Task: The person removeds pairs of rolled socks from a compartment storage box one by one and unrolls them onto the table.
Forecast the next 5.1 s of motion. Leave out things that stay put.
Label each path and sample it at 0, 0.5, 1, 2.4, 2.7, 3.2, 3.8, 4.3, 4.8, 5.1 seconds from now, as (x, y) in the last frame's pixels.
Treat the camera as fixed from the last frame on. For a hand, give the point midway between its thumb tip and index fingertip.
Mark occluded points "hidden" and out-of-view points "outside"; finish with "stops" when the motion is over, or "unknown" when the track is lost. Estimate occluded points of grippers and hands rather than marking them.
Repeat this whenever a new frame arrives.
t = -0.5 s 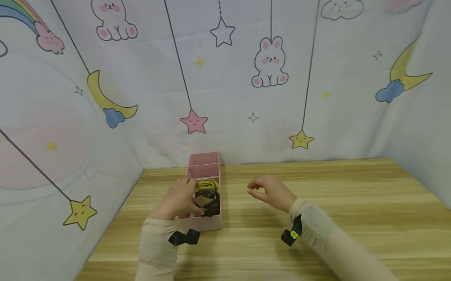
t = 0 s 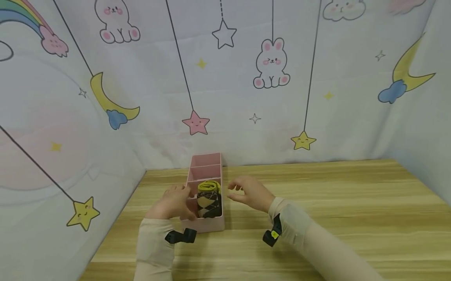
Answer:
brown argyle sock: (209, 204) (209, 204) (208, 203) (208, 199) (209, 196) (215, 193) (224, 192) (235, 196) (245, 208) (248, 213)
left hand: (193, 206) (191, 207) (191, 207) (191, 207) (191, 207) (192, 207) (199, 201) (212, 199) (224, 202) (232, 207)
right hand: (224, 191) (209, 196) (207, 199) (207, 193) (208, 190) (213, 187) (222, 184) (232, 190) (244, 202) (248, 206)

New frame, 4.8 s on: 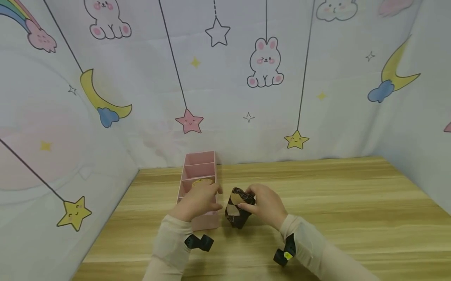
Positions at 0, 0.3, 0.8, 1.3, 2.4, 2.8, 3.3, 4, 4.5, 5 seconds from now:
brown argyle sock: (238, 207) (242, 212) (251, 212) (254, 210) (253, 213) (253, 216) (250, 214) (248, 211) (247, 207) (247, 207)
left hand: (218, 200) (226, 205) (241, 211) (245, 216) (242, 207) (244, 210) (246, 211) (242, 222) (243, 226) (243, 227)
right hand: (238, 200) (242, 204) (249, 203) (252, 203) (251, 208) (251, 211) (251, 208) (249, 207) (246, 201) (245, 196)

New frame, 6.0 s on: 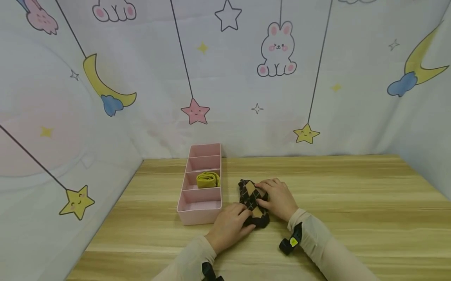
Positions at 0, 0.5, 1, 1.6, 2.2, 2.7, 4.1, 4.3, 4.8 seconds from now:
right hand: (251, 191) (252, 191) (254, 187) (257, 181) (257, 183) (256, 185) (257, 176) (258, 173) (258, 171)

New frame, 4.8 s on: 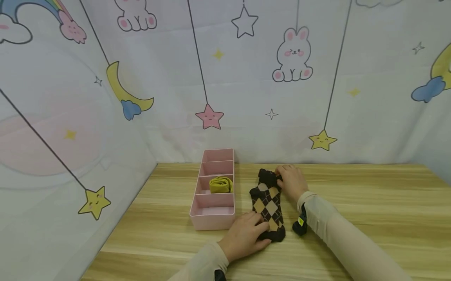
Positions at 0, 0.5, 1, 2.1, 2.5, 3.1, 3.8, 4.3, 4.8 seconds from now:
right hand: (272, 177) (270, 177) (271, 177) (274, 170) (275, 166) (277, 164) (279, 164) (278, 164) (275, 168)

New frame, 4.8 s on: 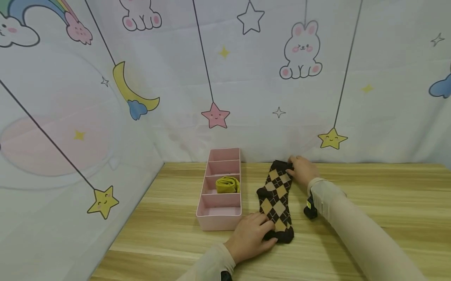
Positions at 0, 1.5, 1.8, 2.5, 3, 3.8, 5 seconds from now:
brown argyle sock: (276, 201) (283, 195) (293, 195) (310, 201) (309, 209) (308, 211) (312, 195)
left hand: (271, 233) (276, 221) (289, 224) (311, 237) (311, 249) (306, 247) (247, 206)
right hand: (282, 167) (289, 162) (297, 163) (310, 167) (308, 173) (309, 174) (289, 166)

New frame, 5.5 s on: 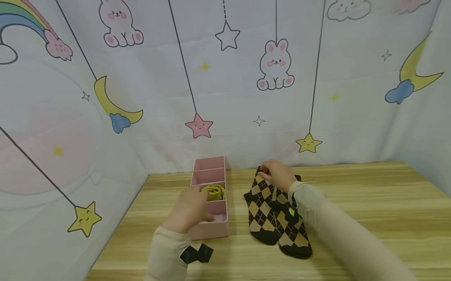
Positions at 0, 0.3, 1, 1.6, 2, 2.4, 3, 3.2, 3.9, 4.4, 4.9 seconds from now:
rolled yellow socks: (214, 192) (214, 192) (214, 192) (213, 191) (213, 191) (213, 190) (213, 186) (215, 184) (227, 179) (240, 180) (257, 185)
left hand: (207, 209) (201, 210) (195, 211) (194, 212) (194, 212) (195, 212) (196, 211) (198, 209) (214, 200) (221, 195) (234, 195)
right hand: (255, 173) (245, 175) (215, 186) (213, 191) (214, 191) (214, 188) (214, 182) (215, 179) (228, 175) (240, 177) (257, 181)

